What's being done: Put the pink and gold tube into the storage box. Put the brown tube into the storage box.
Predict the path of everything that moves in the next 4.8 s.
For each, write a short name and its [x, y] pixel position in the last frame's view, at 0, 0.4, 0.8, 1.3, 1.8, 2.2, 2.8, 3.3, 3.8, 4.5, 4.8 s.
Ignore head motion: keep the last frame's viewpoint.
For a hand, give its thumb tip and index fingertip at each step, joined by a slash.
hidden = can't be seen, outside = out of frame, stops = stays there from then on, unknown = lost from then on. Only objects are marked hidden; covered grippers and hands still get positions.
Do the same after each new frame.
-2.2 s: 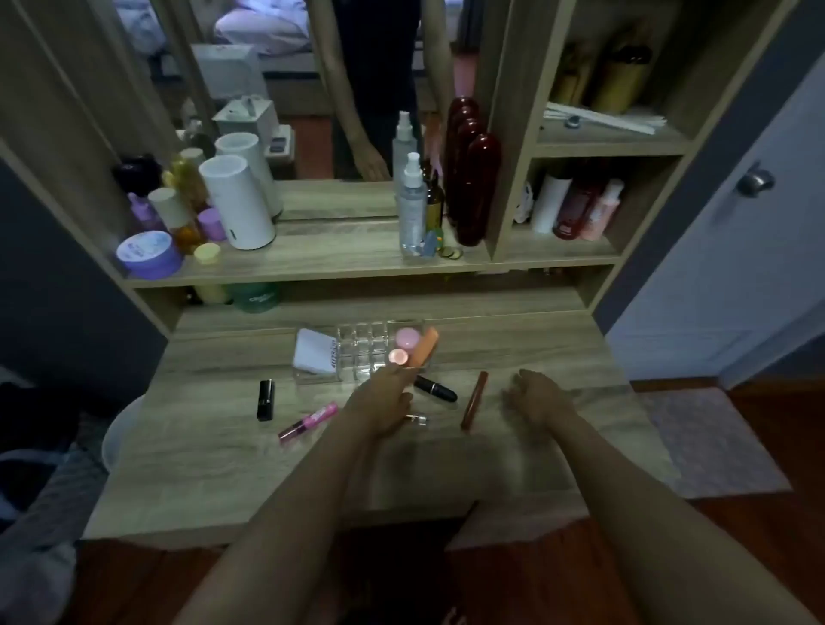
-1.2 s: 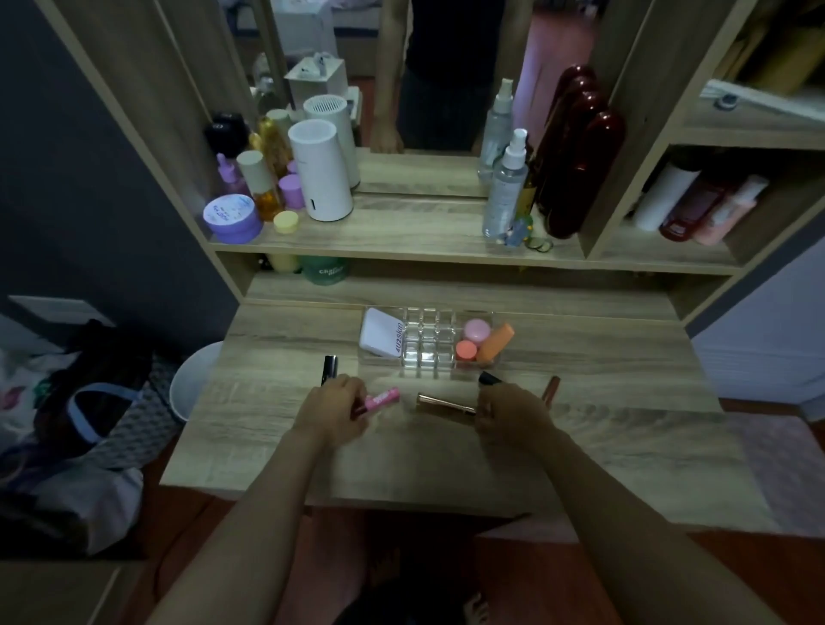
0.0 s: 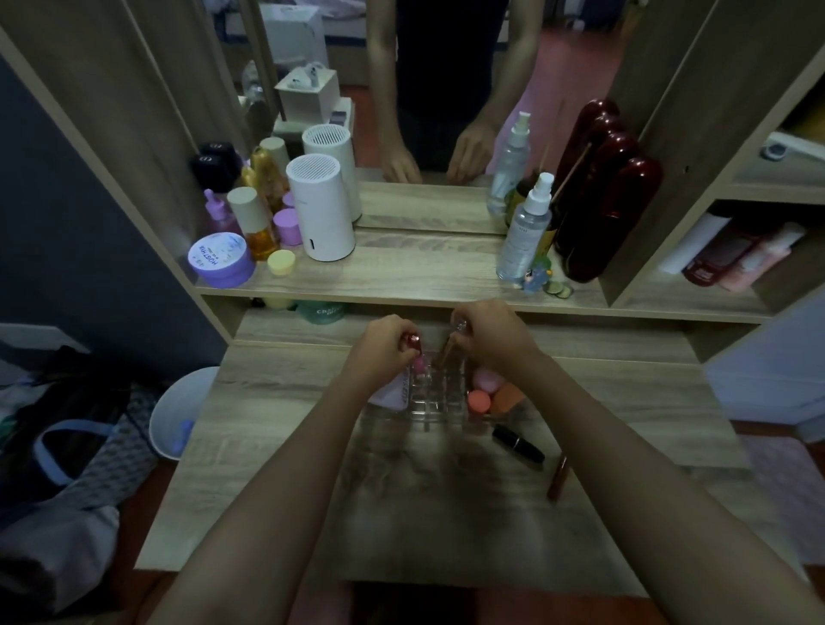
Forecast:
slim brown tube: [559, 475] [559, 475] [559, 475] [559, 475] [572, 475] [575, 463] [520, 364] [463, 354] stops
square black lipstick with silver trim: [332, 447] [332, 447] [332, 447] [332, 447] [332, 447] [329, 431] [327, 425] [326, 421] [326, 428] [339, 410] [370, 389]
left hand: [415, 348]/[419, 337] [419, 358]/[426, 346] [423, 355]/[429, 344] [409, 353]/[406, 320] [352, 391]/[343, 360] [341, 437]/[322, 414] [370, 419]/[362, 394] [345, 416]/[337, 389] [340, 437]/[318, 412] [340, 421]/[334, 399] [371, 399]/[365, 382]
right hand: [454, 329]/[454, 320] [444, 344]/[441, 342] [461, 344]/[462, 327] [573, 446]/[576, 438] [553, 450]/[587, 436] [572, 474]/[586, 455] [534, 360]/[524, 345] [480, 340]/[465, 338] [472, 353]/[456, 353] [547, 443]/[544, 425] [528, 467]/[534, 458]

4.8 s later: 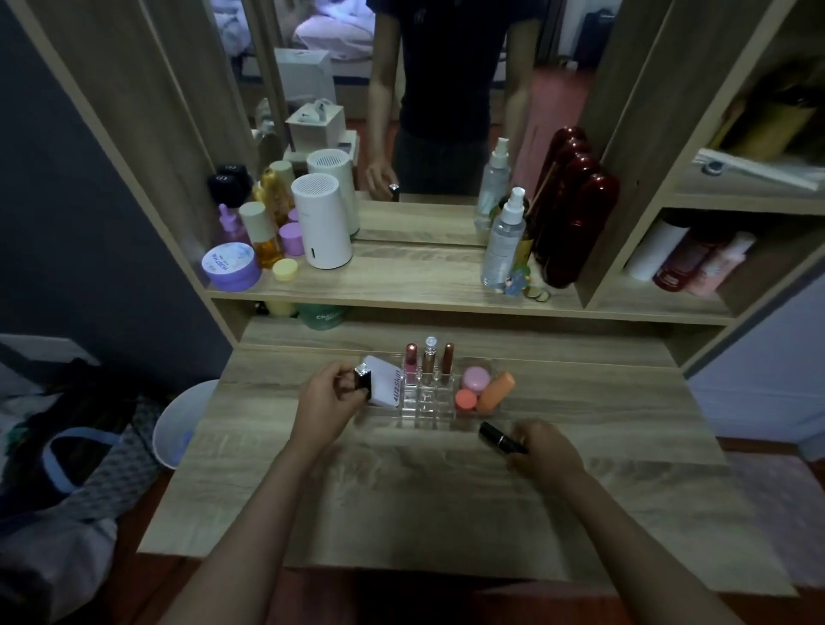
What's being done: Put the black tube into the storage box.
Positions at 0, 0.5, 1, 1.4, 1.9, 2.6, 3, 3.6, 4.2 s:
square black lipstick with silver trim: [362, 381] [403, 367] [409, 374] stops
rounded black lipstick: [503, 441] [491, 408] [433, 373] [428, 379] stops
left hand: [364, 393]/[358, 378] [403, 379]/[400, 360] [401, 383]/[408, 364] [405, 381]/[412, 368] [411, 380]/[412, 369] [407, 354]/[411, 346] [412, 357]/[413, 346] [395, 355]/[395, 337] [371, 360]/[377, 345]
right hand: [512, 461]/[517, 453] [498, 410]/[491, 401] [438, 371]/[433, 365] [436, 380]/[424, 372] [440, 379]/[433, 374] [426, 336]/[423, 333] [423, 341]/[428, 331] [450, 337]/[445, 333] [458, 339]/[453, 331]

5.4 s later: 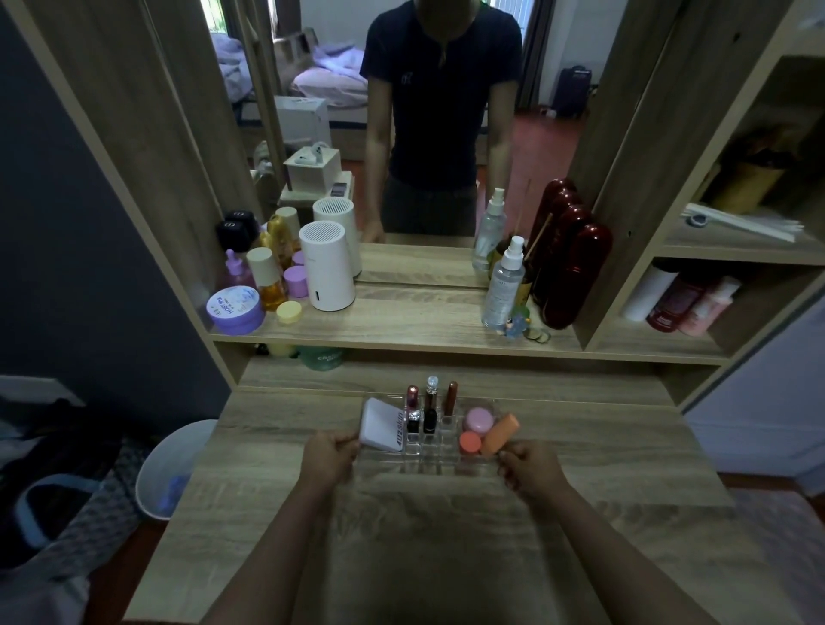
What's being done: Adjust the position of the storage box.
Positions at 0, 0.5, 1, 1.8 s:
pink lip gloss tube: [412, 399] [412, 399] [412, 399] [575, 409]
gold tube with silver top: [432, 394] [432, 394] [432, 394] [605, 403]
slim brown tube: [450, 399] [450, 399] [450, 399] [624, 407]
square black lipstick with silver trim: [412, 423] [412, 423] [412, 423] [581, 433]
rounded black lipstick: [429, 421] [429, 421] [429, 421] [598, 430]
clear acrylic storage box: [431, 432] [432, 433] [472, 435] [601, 441]
left hand: [356, 447]/[357, 437] [360, 448]/[362, 436] [400, 452]/[403, 442] [525, 455]/[532, 445]
right hand: [507, 459]/[496, 466] [508, 458]/[498, 468] [546, 461]/[539, 476] [677, 465]/[670, 476]

